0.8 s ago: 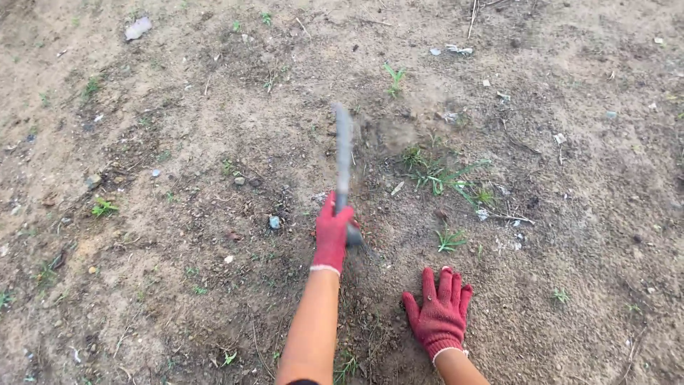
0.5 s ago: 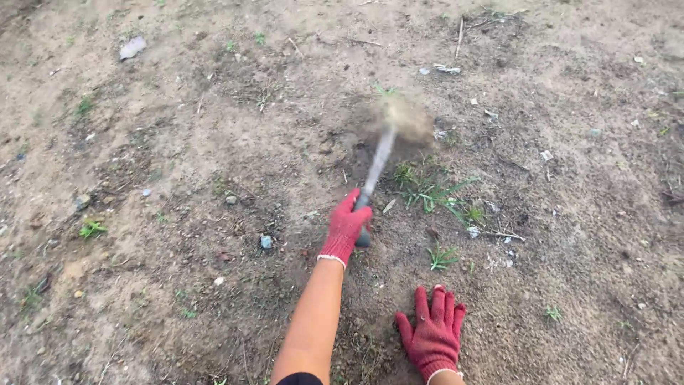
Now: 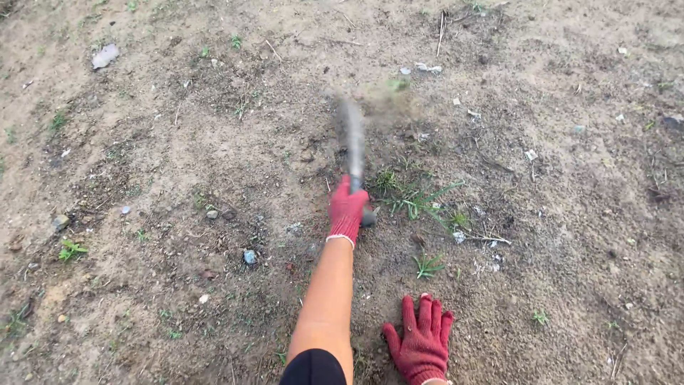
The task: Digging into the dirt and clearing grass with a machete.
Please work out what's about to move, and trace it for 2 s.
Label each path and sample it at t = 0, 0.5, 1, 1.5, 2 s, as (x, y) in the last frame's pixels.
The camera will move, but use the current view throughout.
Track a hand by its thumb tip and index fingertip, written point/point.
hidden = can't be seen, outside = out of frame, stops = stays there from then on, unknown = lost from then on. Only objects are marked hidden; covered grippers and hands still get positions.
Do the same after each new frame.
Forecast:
machete with dark handle: (355, 160) (339, 237) (369, 251) (376, 241) (366, 253)
left hand: (363, 196)/(355, 186) (350, 280)/(334, 256) (358, 285)/(345, 260) (371, 289)/(363, 259) (353, 284)/(340, 254)
right hand: (386, 327)/(409, 295) (386, 327)/(410, 296) (420, 343)/(455, 323) (415, 357)/(448, 334) (414, 355)/(446, 331)

